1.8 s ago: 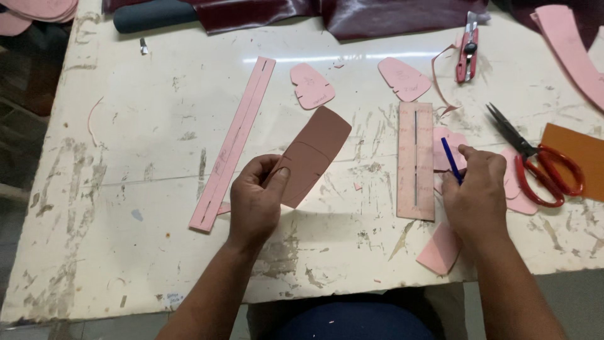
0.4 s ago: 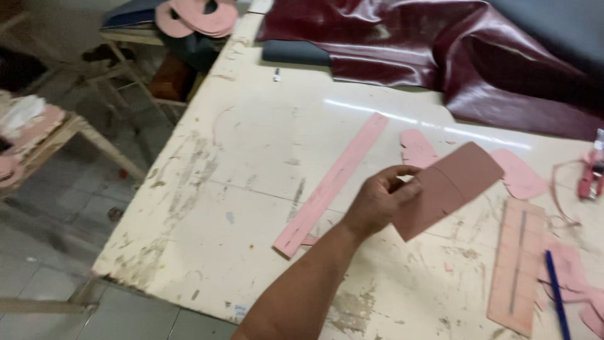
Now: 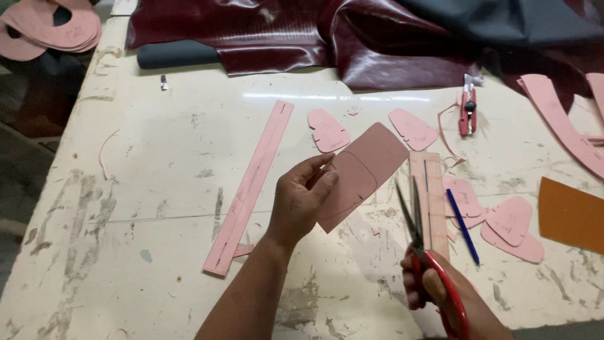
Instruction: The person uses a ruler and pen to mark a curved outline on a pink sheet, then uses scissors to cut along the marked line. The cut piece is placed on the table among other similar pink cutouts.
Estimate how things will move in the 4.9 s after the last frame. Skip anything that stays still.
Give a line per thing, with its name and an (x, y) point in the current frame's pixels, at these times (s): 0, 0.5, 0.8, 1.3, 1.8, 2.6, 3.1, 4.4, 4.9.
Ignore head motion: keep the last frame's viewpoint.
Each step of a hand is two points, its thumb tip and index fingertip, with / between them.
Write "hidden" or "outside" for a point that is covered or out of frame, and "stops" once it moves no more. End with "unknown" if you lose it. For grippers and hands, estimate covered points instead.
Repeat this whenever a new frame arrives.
pink sheet with drawn outline: (361, 177) (378, 198) (378, 203) (378, 221) (361, 190) (349, 181) (337, 186) (370, 205) (377, 208)
red-handled scissors: (421, 255) (407, 240) (408, 248) (413, 258) (426, 251) (387, 236) (386, 247) (401, 233) (416, 239)
left hand: (334, 174)/(333, 157) (353, 194)/(353, 176) (354, 196)/(356, 179) (359, 209)/(367, 193) (343, 185)/(345, 175) (344, 190)/(339, 169) (317, 178)/(309, 155) (358, 217)/(362, 175) (372, 221)/(375, 190)
right hand: (417, 268)/(408, 263) (402, 253)/(393, 247) (404, 259)/(398, 266) (397, 271)/(407, 288) (408, 259)/(411, 275) (369, 249)/(374, 247) (372, 259)/(383, 270) (391, 247)/(390, 255) (396, 253)/(399, 259)

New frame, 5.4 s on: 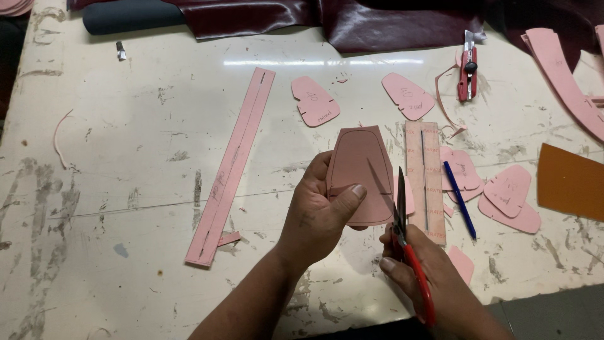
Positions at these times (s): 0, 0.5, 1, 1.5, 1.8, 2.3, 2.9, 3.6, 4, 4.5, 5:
pink sheet with drawn outline: (361, 176) (361, 177) (362, 177) (361, 177) (361, 177) (355, 184) (369, 201) (368, 200) (368, 201) (372, 226) (371, 226)
left hand: (358, 188)/(357, 157) (359, 190)/(356, 158) (362, 190)/(358, 159) (360, 189)/(355, 160) (360, 190)/(356, 161) (355, 184)/(348, 153) (366, 197)/(364, 163) (364, 197)/(363, 163) (363, 195)/(363, 167) (367, 199)/(381, 197) (368, 198)/(382, 197)
right hand: (381, 257)/(382, 240) (382, 258)/(382, 241) (385, 256)/(387, 248) (385, 254)/(388, 254) (389, 255)/(392, 259) (383, 259)/(391, 261) (386, 255)/(381, 236) (389, 252)/(383, 241) (386, 245)/(390, 250) (388, 256)/(380, 230) (385, 256)/(378, 236)

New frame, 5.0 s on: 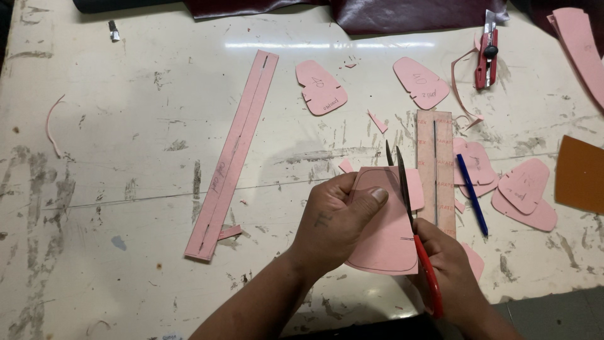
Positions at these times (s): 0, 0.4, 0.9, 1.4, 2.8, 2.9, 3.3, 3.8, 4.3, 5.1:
pink sheet with drawn outline: (384, 222) (383, 223) (385, 238) (382, 242) (381, 252) (381, 253) (381, 256) (378, 260) (376, 262) (377, 265)
red-handled scissors: (415, 231) (414, 232) (416, 234) (418, 237) (422, 241) (423, 242) (425, 244) (428, 250) (435, 255) (442, 258)
left hand: (382, 192)/(396, 190) (379, 193)/(393, 188) (385, 196)/(396, 205) (385, 199)/(394, 206) (391, 210)/(403, 216) (391, 209)/(402, 215) (395, 215)/(404, 220) (395, 221)/(397, 228) (395, 225)/(396, 232) (399, 234)/(399, 238)
right hand: (395, 253)/(388, 232) (407, 250)/(399, 241) (406, 252)/(395, 233) (405, 257)/(396, 233) (408, 265)/(401, 241) (408, 266)/(402, 242) (407, 264)/(400, 242) (409, 269)/(410, 250) (419, 278)/(425, 265) (430, 282)/(446, 272)

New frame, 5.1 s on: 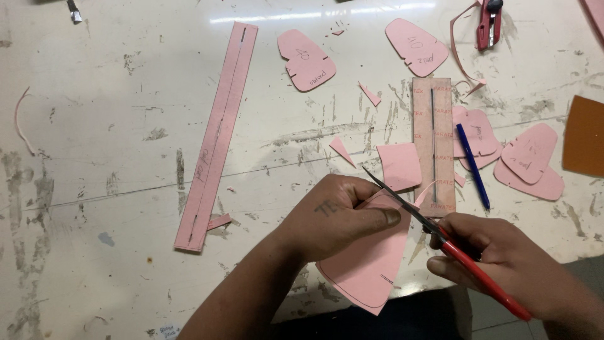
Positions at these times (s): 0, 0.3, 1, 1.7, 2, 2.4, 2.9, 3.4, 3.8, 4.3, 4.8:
pink sheet with drawn outline: (369, 249) (368, 249) (347, 176) (346, 175) (346, 175) (346, 176) (345, 177) (343, 175) (350, 179) (352, 176) (355, 175)
red-handled scissors: (440, 238) (438, 238) (404, 215) (404, 208) (404, 207) (404, 208) (405, 209) (405, 210) (411, 207) (413, 209) (416, 209)
left hand: (392, 216)/(393, 221) (390, 212)/(391, 218) (375, 179)/(349, 137) (376, 180)/(351, 142) (378, 179)/(352, 139) (379, 180)/(354, 142) (373, 181)/(359, 152) (369, 180)/(353, 148) (376, 186)/(357, 142) (376, 184)/(360, 144) (378, 186)/(365, 143)
right hand: (427, 263)/(443, 252) (433, 263)/(446, 253) (388, 233)/(376, 216) (385, 227)/(380, 213) (384, 224)/(380, 215) (384, 224)/(381, 213) (384, 226)/(383, 222) (384, 225)/(385, 229) (389, 222)/(386, 212) (391, 225)/(391, 222) (396, 226)/(395, 220)

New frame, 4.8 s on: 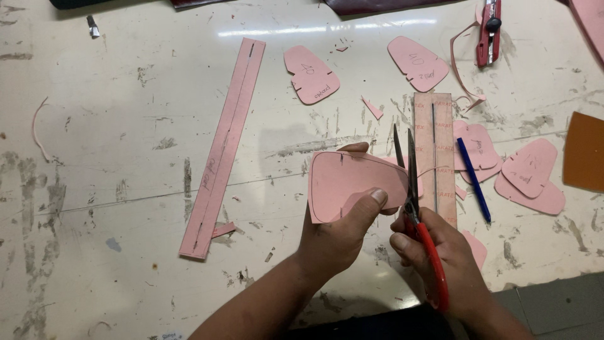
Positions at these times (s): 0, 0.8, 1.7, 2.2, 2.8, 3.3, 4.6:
pink sheet with drawn outline: (356, 185) (359, 185) (355, 172) (353, 171) (352, 170) (352, 170) (359, 170)
red-handled scissors: (416, 219) (421, 220) (420, 223) (414, 225) (416, 229) (418, 230) (425, 235)
left hand: (377, 196)/(365, 155) (379, 198)/(371, 152) (380, 188)/(388, 183) (378, 184)/(383, 174) (377, 185)/(383, 174) (377, 186)/(383, 180) (373, 179)/(382, 179)
right hand: (396, 236)/(395, 230) (403, 236)/(402, 227) (401, 241)/(400, 231) (395, 240)/(396, 234) (397, 242)/(403, 240) (397, 244)/(405, 245) (407, 251)/(419, 260)

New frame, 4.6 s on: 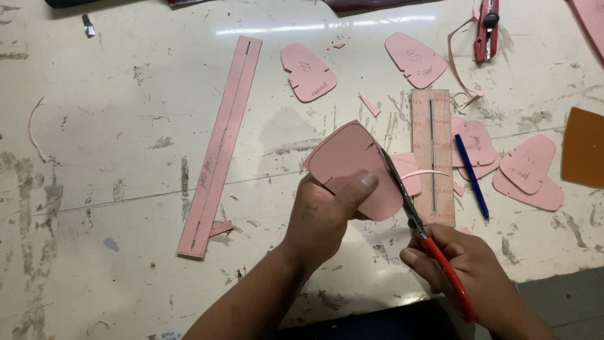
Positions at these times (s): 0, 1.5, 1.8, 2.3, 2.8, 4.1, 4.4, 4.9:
pink sheet with drawn outline: (357, 171) (368, 188) (381, 204) (380, 204) (376, 210) (382, 224) (381, 227) (384, 232)
left hand: (371, 181)/(379, 180) (367, 174)/(372, 158) (378, 186)/(385, 170) (377, 185)/(387, 173) (373, 182)/(386, 171) (385, 195)/(399, 182) (383, 196)/(398, 186) (388, 202)/(401, 192)
right hand: (405, 251)/(417, 261) (400, 248)/(409, 251) (401, 243)/(402, 227) (405, 243)/(406, 237) (399, 244)/(402, 232) (411, 247)/(401, 222) (410, 249)/(407, 232) (413, 251)/(407, 220)

